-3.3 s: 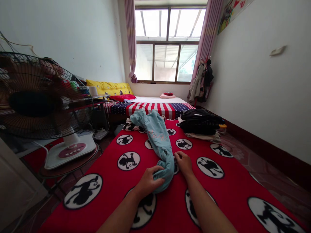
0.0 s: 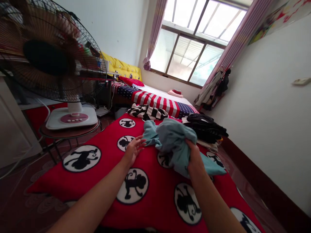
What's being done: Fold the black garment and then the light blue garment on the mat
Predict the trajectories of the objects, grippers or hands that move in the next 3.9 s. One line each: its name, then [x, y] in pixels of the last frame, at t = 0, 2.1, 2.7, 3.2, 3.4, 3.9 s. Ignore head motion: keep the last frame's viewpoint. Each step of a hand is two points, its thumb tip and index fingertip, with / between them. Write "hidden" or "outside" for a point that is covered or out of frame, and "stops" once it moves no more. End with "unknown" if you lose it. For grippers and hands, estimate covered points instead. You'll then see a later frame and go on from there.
light blue hoodie: [178, 146] [170, 157] [165, 165] [157, 170] [157, 171] [157, 160]
left hand: [141, 140]/[143, 137] [136, 136]/[137, 133] [140, 155]/[146, 152] [145, 155]/[144, 139] [142, 161]/[146, 146] [151, 130]/[154, 119]

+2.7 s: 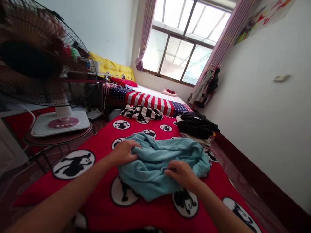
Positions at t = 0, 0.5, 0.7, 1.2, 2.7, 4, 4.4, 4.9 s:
light blue hoodie: [161, 163] [153, 169] [153, 170] [153, 160] [160, 157] [159, 155] [160, 153] [155, 157]
left hand: [135, 156]/[142, 152] [141, 155]/[139, 140] [138, 161]/[141, 147] [146, 130]/[148, 119] [119, 136]/[121, 136] [81, 126]/[82, 128] [150, 154]/[154, 148] [153, 157]/[157, 152]
right hand: [167, 170]/[169, 172] [164, 154]/[166, 140] [167, 152]/[169, 149] [168, 129]/[170, 121] [125, 182]/[122, 172] [125, 178]/[123, 178] [156, 164]/[153, 162] [194, 151]/[198, 150]

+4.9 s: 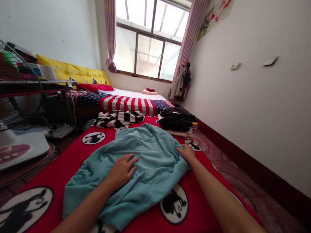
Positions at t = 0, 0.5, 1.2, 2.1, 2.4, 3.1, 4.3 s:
light blue hoodie: [138, 165] [140, 168] [141, 167] [142, 170] [145, 173] [144, 167] [144, 160]
left hand: [135, 167]/[139, 159] [136, 167]/[139, 160] [141, 184]/[144, 169] [123, 141]/[118, 140] [123, 137]/[120, 135] [139, 143]/[139, 137] [106, 150]/[112, 147]
right hand: [177, 146]/[181, 145] [204, 169]/[209, 173] [181, 188]/[189, 197] [176, 148]/[178, 148] [177, 141]/[179, 143] [154, 144]/[154, 138] [92, 216]/[93, 215]

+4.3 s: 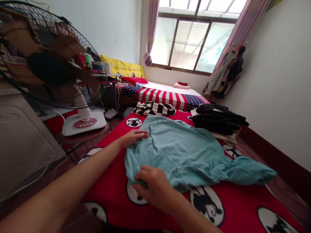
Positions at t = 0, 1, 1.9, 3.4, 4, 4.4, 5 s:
light blue hoodie: [179, 152] [185, 146] [172, 146] [175, 154] [173, 154] [172, 157] [173, 160]
left hand: [146, 134]/[149, 133] [147, 146]/[153, 143] [131, 154]/[138, 151] [140, 149]/[144, 143] [173, 185]/[179, 171] [173, 183]/[175, 188] [167, 174]/[165, 180]
right hand: [138, 181]/[138, 181] [198, 167]/[198, 166] [207, 182]/[204, 179] [159, 175]/[156, 170] [219, 187]/[211, 184] [227, 196]/[217, 199] [197, 199]/[205, 217]

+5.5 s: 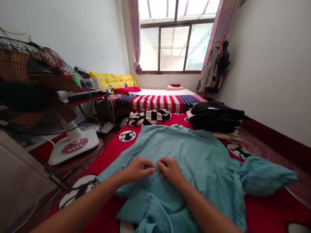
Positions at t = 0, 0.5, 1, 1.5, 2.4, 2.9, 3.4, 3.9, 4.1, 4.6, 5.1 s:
light blue hoodie: [180, 170] [180, 165] [181, 164] [182, 165] [183, 167] [185, 166] [181, 166] [180, 167] [180, 167] [181, 166] [182, 164]

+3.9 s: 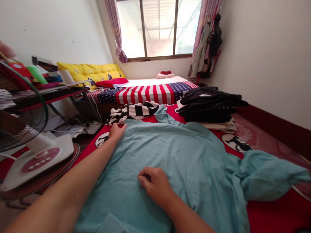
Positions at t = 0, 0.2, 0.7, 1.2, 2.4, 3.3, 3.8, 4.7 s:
left hand: [126, 124]/[120, 123] [130, 126]/[121, 124] [150, 132]/[148, 127] [148, 130]/[149, 127] [130, 136]/[132, 131] [132, 123]/[133, 121] [134, 126]/[132, 122] [146, 151]/[147, 140]

